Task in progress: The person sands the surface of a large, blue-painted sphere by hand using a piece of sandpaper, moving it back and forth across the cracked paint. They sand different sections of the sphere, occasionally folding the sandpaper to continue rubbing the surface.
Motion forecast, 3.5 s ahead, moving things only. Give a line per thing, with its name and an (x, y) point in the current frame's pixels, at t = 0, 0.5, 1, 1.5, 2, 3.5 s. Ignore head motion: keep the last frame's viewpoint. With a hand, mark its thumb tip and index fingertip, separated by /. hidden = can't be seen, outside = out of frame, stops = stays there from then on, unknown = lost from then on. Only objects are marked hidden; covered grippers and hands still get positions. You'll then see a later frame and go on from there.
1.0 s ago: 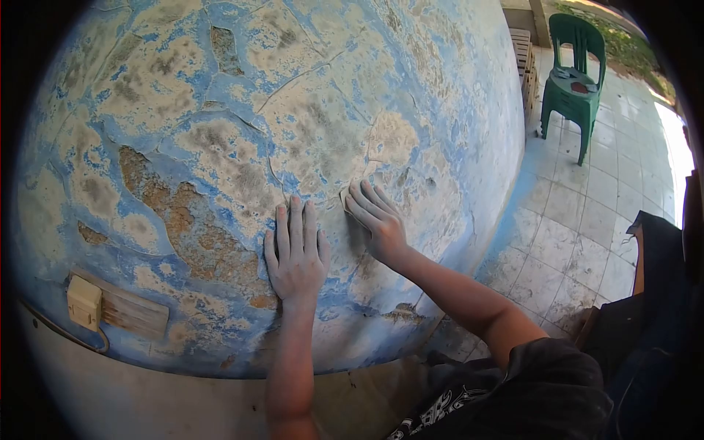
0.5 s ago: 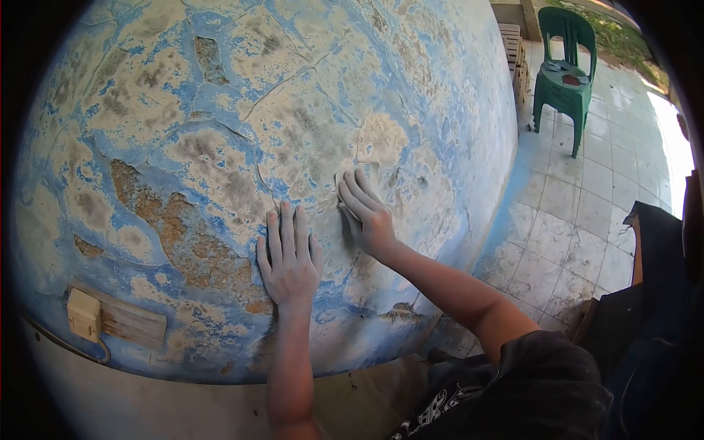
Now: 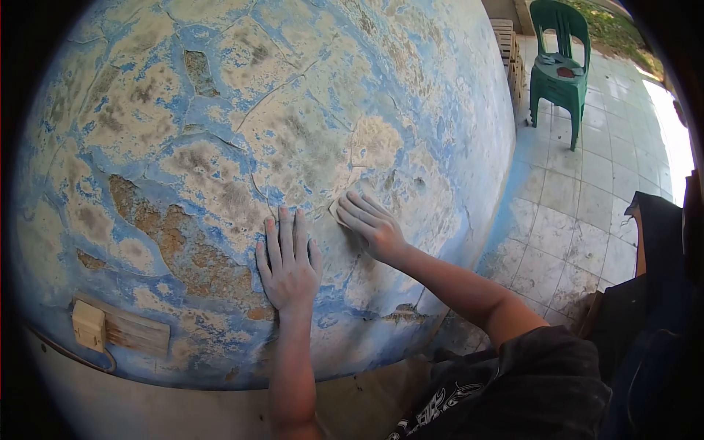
small folded piece of sandpaper: (343, 211) (342, 195) (320, 216) (308, 197) (306, 223) (305, 202)
left hand: (308, 240)/(297, 210) (306, 243)/(298, 214) (303, 255)/(291, 225) (284, 250)/(267, 208) (281, 247)/(265, 206) (279, 275)/(274, 242)
right hand: (351, 222)/(339, 204) (339, 220)/(331, 198) (333, 227)/(317, 210) (321, 211)/(310, 188) (328, 232)/(306, 220) (312, 221)/(302, 201)

